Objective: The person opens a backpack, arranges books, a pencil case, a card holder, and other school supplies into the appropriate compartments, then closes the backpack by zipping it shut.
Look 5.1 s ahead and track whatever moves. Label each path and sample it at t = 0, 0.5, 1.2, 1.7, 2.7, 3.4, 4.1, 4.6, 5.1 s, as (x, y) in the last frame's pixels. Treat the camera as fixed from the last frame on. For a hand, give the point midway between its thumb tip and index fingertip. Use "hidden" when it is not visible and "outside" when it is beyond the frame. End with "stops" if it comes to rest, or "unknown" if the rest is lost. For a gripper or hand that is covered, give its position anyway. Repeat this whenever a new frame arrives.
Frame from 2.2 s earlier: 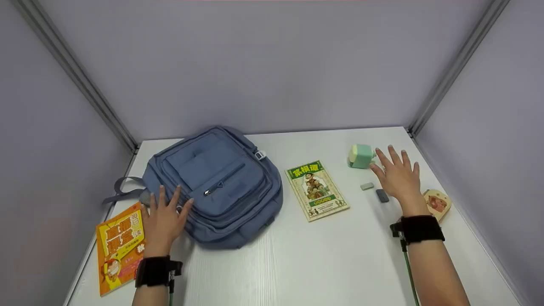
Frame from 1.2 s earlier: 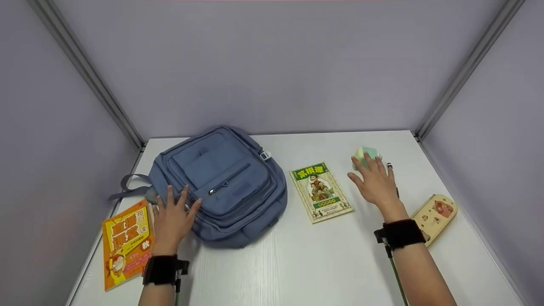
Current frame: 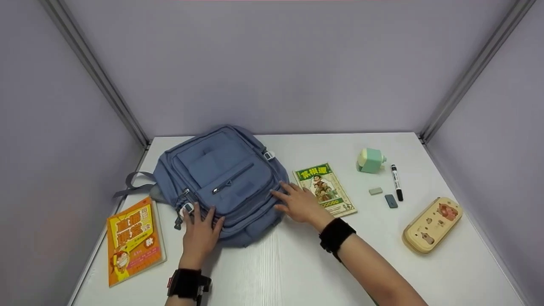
blue backpack: (223, 184) (224, 186) (237, 189) (248, 189) (254, 189) stops
left hand: (217, 213) (218, 216) (220, 216) (226, 211) (235, 211) (240, 215) (244, 212) (245, 212) (209, 201)
right hand: (272, 199) (271, 205) (276, 222) (279, 230) (277, 231) (277, 215) stops

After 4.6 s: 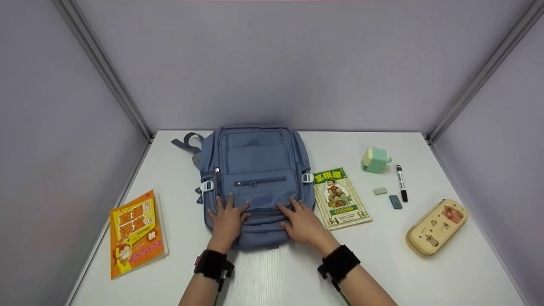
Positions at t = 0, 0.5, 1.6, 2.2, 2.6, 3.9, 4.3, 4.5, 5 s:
left hand: (248, 208) (212, 196) (198, 198) (199, 211) (199, 218) (218, 244) (230, 242) (234, 243) (257, 247)
right hand: (278, 213) (278, 214) (268, 221) (268, 220) unknown

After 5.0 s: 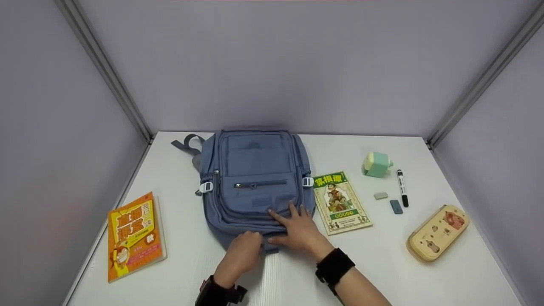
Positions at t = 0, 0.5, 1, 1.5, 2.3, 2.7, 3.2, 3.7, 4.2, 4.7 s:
left hand: (257, 252) (254, 234) (252, 225) (251, 228) (249, 228) (248, 228) (248, 230) (260, 224) stops
right hand: (268, 225) (258, 234) (258, 235) (261, 237) (286, 234) (301, 229) (315, 224) (312, 226) (324, 208) (322, 194)

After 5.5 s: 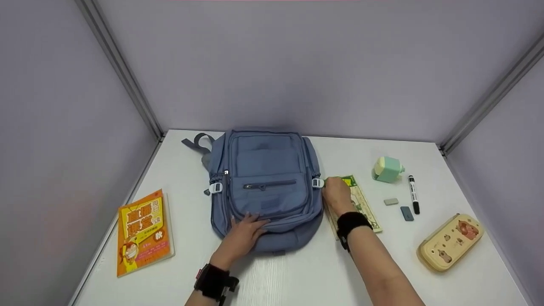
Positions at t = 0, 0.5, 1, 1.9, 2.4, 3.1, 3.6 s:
left hand: (267, 226) (267, 226) (267, 225) (259, 227) (250, 215) (246, 189) (238, 168)
right hand: (327, 189) (324, 188) (286, 218) (286, 223) (290, 207) (298, 183) (344, 213)

